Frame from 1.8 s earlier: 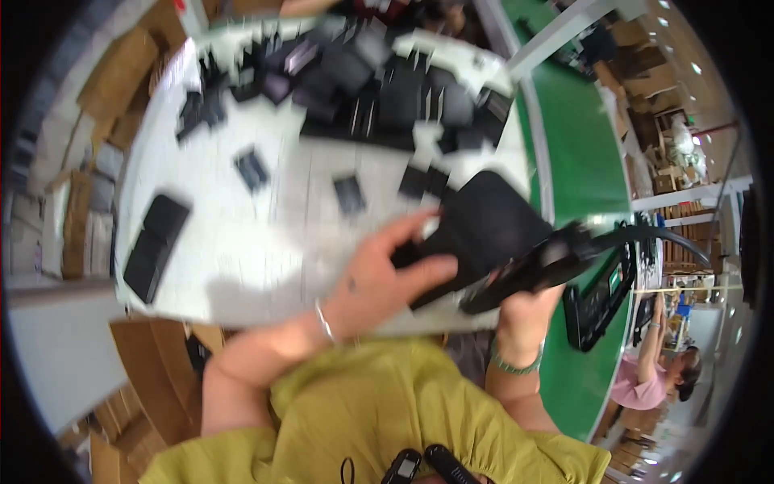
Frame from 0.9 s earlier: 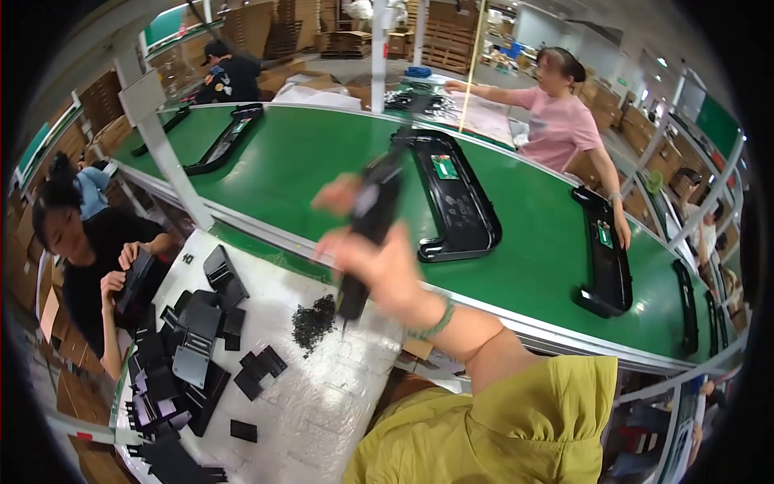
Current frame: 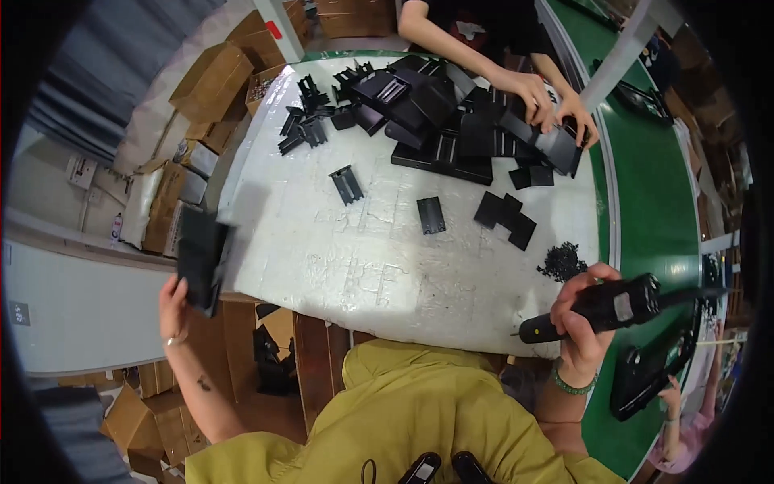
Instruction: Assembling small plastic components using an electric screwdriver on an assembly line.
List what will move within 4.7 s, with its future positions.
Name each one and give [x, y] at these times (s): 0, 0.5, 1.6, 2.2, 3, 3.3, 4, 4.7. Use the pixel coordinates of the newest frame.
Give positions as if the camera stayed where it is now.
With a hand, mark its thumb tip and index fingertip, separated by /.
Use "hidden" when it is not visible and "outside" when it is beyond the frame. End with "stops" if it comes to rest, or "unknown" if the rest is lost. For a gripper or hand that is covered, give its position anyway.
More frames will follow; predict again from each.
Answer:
black electric screwdriver: [593, 310] [607, 297] [643, 338] [639, 287] [653, 335] [642, 350] [564, 310] [550, 316]
black plastic panel assembly: [542, 139] [542, 139] [571, 208] [507, 300] [507, 300] [507, 300] [470, 300] [456, 312]
left hand: [180, 282]/[181, 271] [176, 299]/[169, 288] [534, 228]/[560, 179] [521, 278]/[532, 249] [564, 256]/[567, 262] [555, 270]/[559, 278] [481, 313]/[475, 276] [472, 314]/[467, 284]
right hand: [572, 317]/[596, 262] [576, 302]/[595, 250] [653, 335]/[685, 301] [635, 270]/[660, 243] [669, 346]/[715, 322] [647, 381]/[698, 356] [556, 312]/[592, 254] [484, 303]/[514, 280]

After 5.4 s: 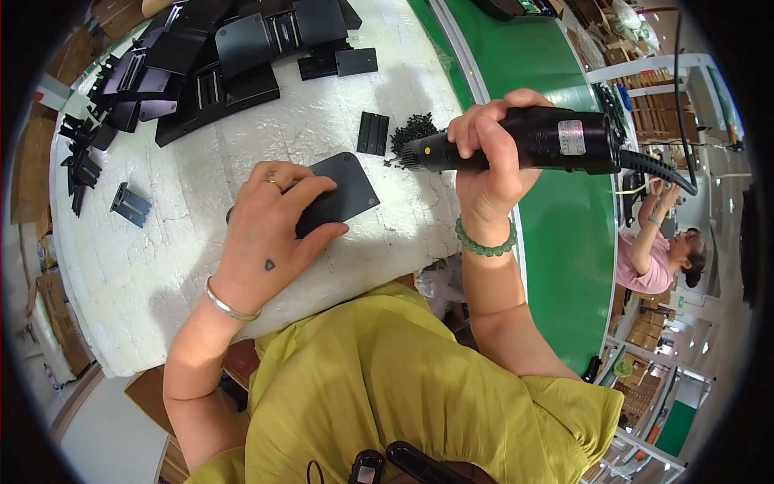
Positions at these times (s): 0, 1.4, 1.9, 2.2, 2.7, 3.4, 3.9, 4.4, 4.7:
black electric screwdriver: [514, 142] [559, 217] [479, 272] [400, 272] [354, 309] [446, 190] [471, 205] [515, 167] [527, 154]
black plastic panel assembly: [314, 201] [287, 202] [306, 210] [305, 211] [306, 215] [343, 172] [360, 208] [105, 317] [99, 320]
left hand: [331, 229]/[327, 187] [415, 188]/[423, 163] [307, 172]/[287, 144] [324, 204]/[297, 174] [326, 202]/[301, 177] [344, 234]/[309, 157] [218, 309]/[185, 220] [106, 349]/[96, 341] [158, 194]/[125, 144]
right hand: [488, 119]/[516, 92] [561, 223]/[611, 187] [499, 294]/[558, 221] [377, 276]/[404, 187] [315, 313]/[354, 257] [360, 233]/[398, 131] [392, 270]/[391, 172] [508, 155]/[511, 95] [522, 130]/[543, 94]

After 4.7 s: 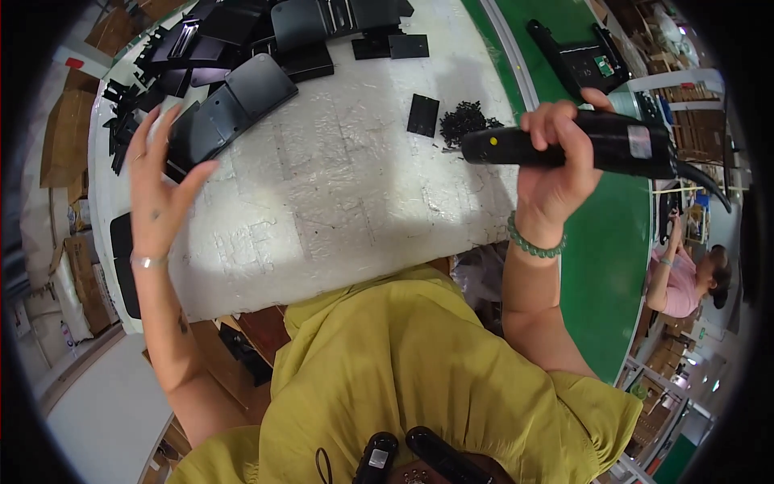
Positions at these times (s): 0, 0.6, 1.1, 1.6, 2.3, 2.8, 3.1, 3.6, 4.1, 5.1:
black electric screwdriver: [568, 143] [568, 139] [595, 200] [586, 229] [495, 275] [431, 196] [391, 215] [422, 194] [573, 144] [536, 274]
black plastic panel assembly: [227, 111] [334, 188] [350, 206] [350, 206] [350, 206] [354, 207] [351, 209] [350, 211] [359, 199] [341, 206]
left hand: [205, 157]/[175, 106] [311, 235]/[319, 163] [411, 194]/[420, 168] [398, 195]/[408, 183] [367, 210]/[377, 180] [359, 219]/[350, 175] [363, 210]/[352, 173] [360, 211]/[350, 175] [355, 201]/[350, 157] [408, 208]/[431, 166]
right hand: [564, 118]/[585, 86] [575, 117]/[594, 80] [648, 216]/[678, 150] [636, 267]/[703, 192] [510, 331]/[614, 273] [417, 209]/[424, 96] [346, 220]/[379, 152] [345, 206]/[377, 143] [549, 122]/[571, 97] [538, 339]/[623, 299]

